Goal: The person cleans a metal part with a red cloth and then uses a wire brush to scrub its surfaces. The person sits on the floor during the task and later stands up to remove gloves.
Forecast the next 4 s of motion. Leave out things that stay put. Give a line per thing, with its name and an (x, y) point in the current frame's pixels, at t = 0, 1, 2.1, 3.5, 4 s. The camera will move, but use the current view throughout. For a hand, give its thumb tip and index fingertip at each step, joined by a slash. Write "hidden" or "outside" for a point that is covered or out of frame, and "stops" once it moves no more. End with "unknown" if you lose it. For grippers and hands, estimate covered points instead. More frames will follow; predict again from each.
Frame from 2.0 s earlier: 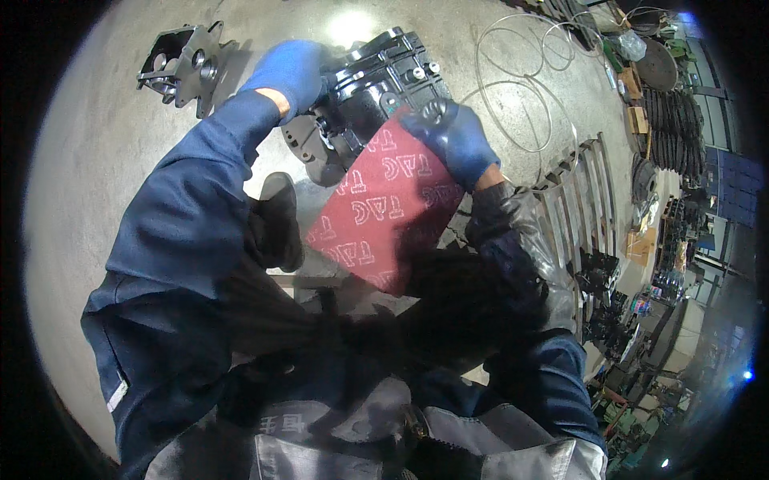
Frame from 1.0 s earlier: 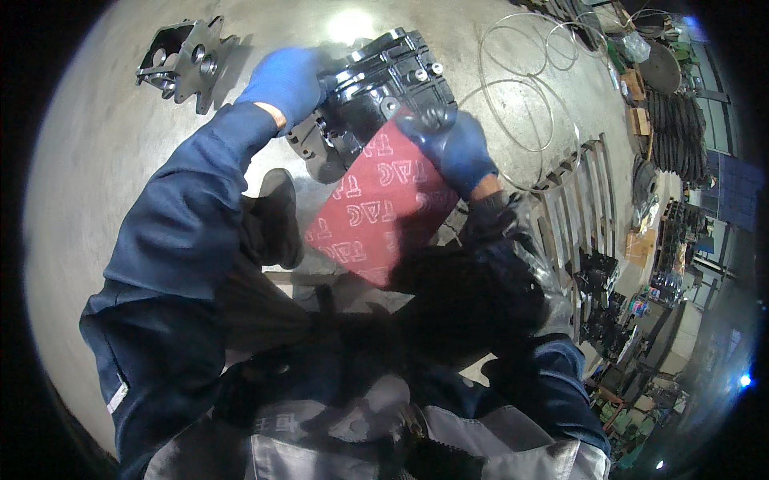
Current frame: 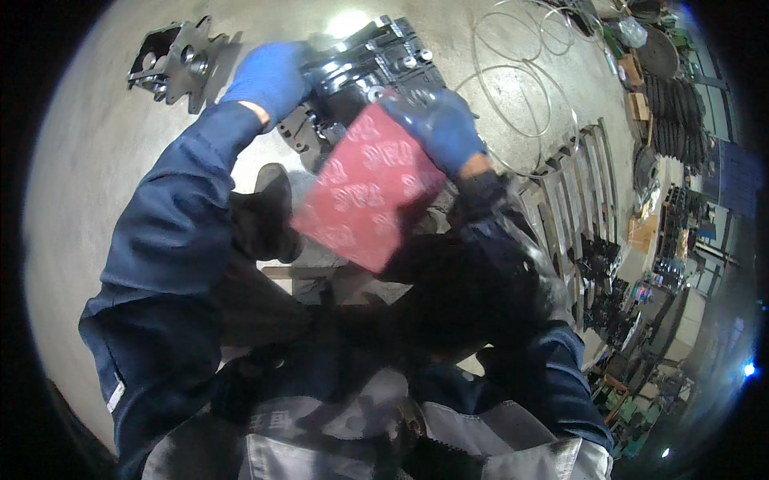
black metal gearbox housing: (363, 74) (363, 62) (405, 75) (386, 38) (383, 82)
red abrasive cloth sheet: (368, 190) (348, 170) (443, 188) (385, 115) (481, 164)
left hand: (312, 73)/(309, 58) (310, 69)/(308, 51) (333, 56)/(336, 34) (322, 59)/(323, 40) (319, 68)/(311, 53)
right hand: (389, 110)/(397, 105) (383, 86)/(397, 95) (511, 134)/(514, 131) (466, 33)/(468, 50) (517, 127)/(523, 133)

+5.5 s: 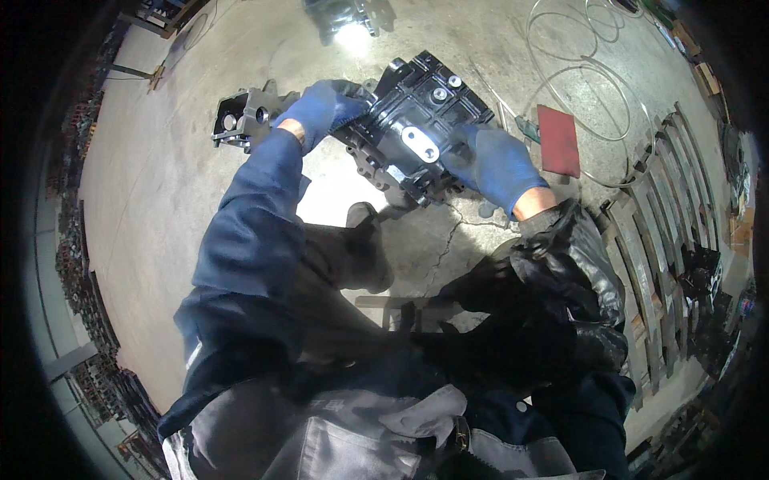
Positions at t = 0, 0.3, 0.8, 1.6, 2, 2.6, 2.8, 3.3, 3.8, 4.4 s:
black metal gearbox housing: (415, 124) (414, 116) (414, 124) (391, 153) (383, 156) (404, 139) (398, 136) (406, 114) (416, 111) (420, 113)
left hand: (361, 102)/(362, 98) (365, 90)/(360, 82) (397, 78)/(392, 62) (337, 135)/(351, 136) (328, 150)/(340, 147) (329, 140)/(356, 137) (328, 139)/(349, 132) (335, 116)/(334, 94) (364, 88)/(351, 76) (342, 51)/(353, 66)
right hand: (449, 158)/(458, 140) (446, 147)/(456, 131) (440, 151)/(452, 136) (399, 142)/(412, 127) (383, 149)/(395, 133) (440, 81)/(441, 95) (433, 77)/(433, 98) (488, 76)/(474, 79) (483, 122)/(485, 95) (501, 83)/(481, 81)

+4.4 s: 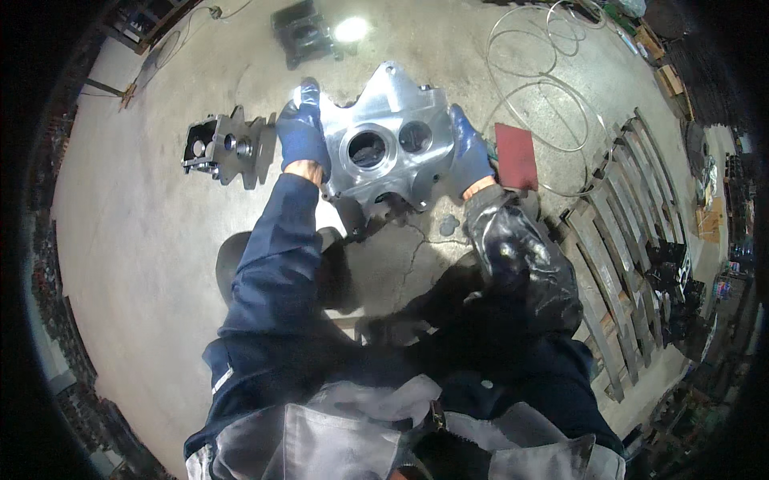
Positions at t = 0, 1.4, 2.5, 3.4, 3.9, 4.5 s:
black metal gearbox housing: (382, 144) (392, 133) (371, 162) (372, 156) (376, 150) (394, 146)
left hand: (308, 86)/(318, 100) (444, 169)/(461, 142) (344, 197)/(310, 179) (390, 202)/(386, 183) (353, 164)/(324, 154) (356, 143)/(329, 98)
right hand: (459, 109)/(440, 108) (458, 114)/(435, 123) (431, 138)/(422, 131) (432, 139)/(422, 131) (429, 147)/(433, 131) (461, 131)/(457, 125)

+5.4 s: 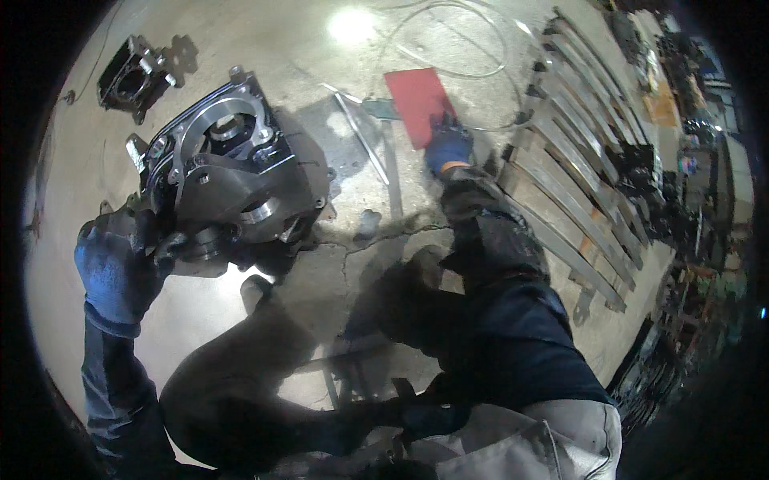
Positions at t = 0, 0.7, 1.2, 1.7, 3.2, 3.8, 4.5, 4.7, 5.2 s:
black metal gearbox housing: (228, 174) (223, 180) (238, 189) (238, 189) (237, 193) (230, 198) (210, 228) (211, 208) (211, 208)
red abrasive cloth sheet: (421, 106) (482, 111) stops
green air blow gun with long nozzle: (380, 109) (391, 112) (451, 78) (579, 469) (479, 409) (471, 392) (538, 351) (527, 312) (494, 248)
left hand: (159, 238)/(151, 214) (168, 241)/(159, 212) (164, 290)/(133, 275) outside (127, 240)/(133, 226) (124, 253)/(132, 237) (108, 295)/(110, 261) (162, 342)/(147, 326) (255, 269)/(252, 227)
right hand: (436, 140)/(436, 116) (416, 120)/(414, 102) (458, 112)/(475, 87) outside outside/(474, 462) (434, 468)/(478, 456) (510, 402)/(534, 377) (513, 363)/(523, 343) (505, 293)/(498, 272)

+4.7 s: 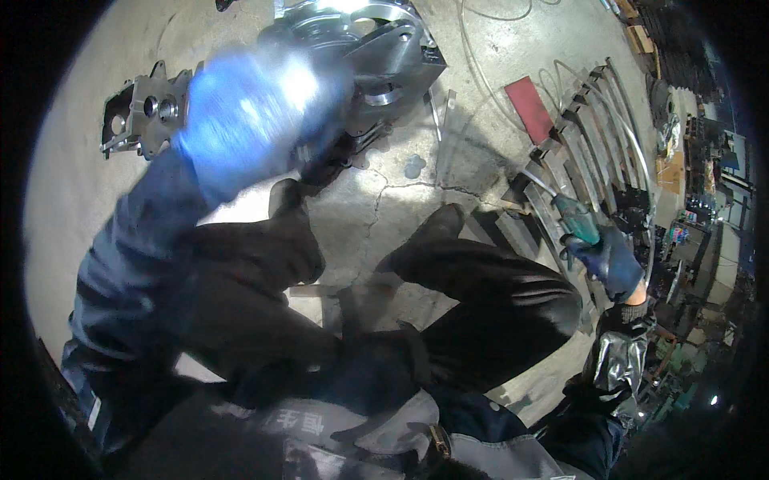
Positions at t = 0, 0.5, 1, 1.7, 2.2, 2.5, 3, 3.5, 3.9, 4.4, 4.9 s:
black metal gearbox housing: (367, 60) (367, 60) (367, 60) (359, 63) (353, 73) (338, 81) (342, 79) stops
green air blow gun with long nozzle: (577, 218) (547, 184) (547, 184) (498, 143) (616, 213) (600, 228) (596, 189) (596, 173) (600, 167) (603, 158) (597, 157)
left hand: (322, 105)/(344, 70) (391, 118)/(398, 89) (368, 111)/(396, 85) (304, 25)/(312, 5) (327, 9)/(343, 1) (318, 14)/(326, 8) (324, 12)/(323, 8) (322, 14)/(320, 9) (322, 11)/(322, 9) (326, 12)/(328, 5) (324, 13)/(330, 2)
right hand: (574, 244)/(573, 240) (557, 211)/(554, 195) (560, 203)/(556, 187) (497, 158)/(498, 156) (607, 224)/(602, 214) (593, 248)/(596, 228) (596, 213)/(599, 188) (599, 198)/(597, 184) (605, 199)/(598, 179) (614, 195)/(613, 167) (610, 197)/(607, 171)

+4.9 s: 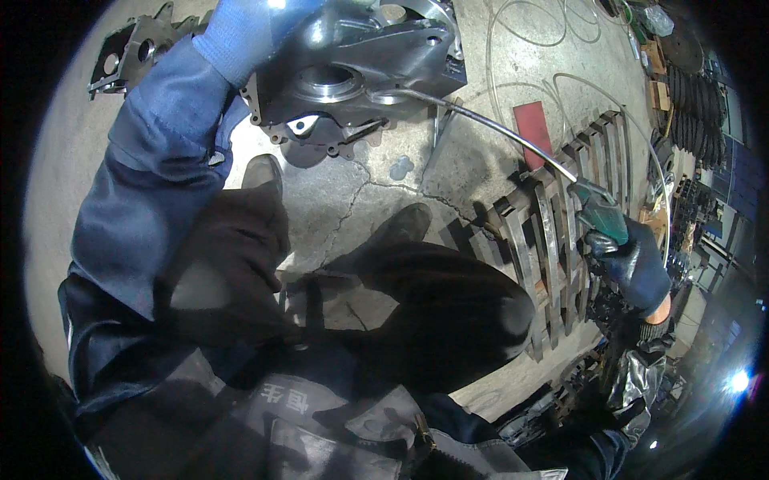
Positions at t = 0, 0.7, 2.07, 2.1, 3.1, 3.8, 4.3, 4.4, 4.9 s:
black metal gearbox housing: (356, 60) (417, 74) (343, 73) (342, 73) (351, 67) (356, 67) (371, 74) (379, 73) (360, 71)
green air blow gun with long nozzle: (600, 212) (501, 199) (470, 184) stops
long flat metal file: (436, 142) (436, 142) (534, 134) (534, 131) (526, 114) (530, 111) (508, 133) (525, 140) (524, 124)
left hand: outside (387, 83)/(384, 64) outside outside outside outside outside outside outside
right hand: (602, 257)/(605, 229) (497, 191)/(508, 190) (477, 145)/(463, 139) (474, 141)/(463, 132) (443, 109)/(443, 96) (453, 116)/(447, 97) (451, 131)/(452, 116) (466, 138)/(467, 119) (449, 122)/(448, 108)

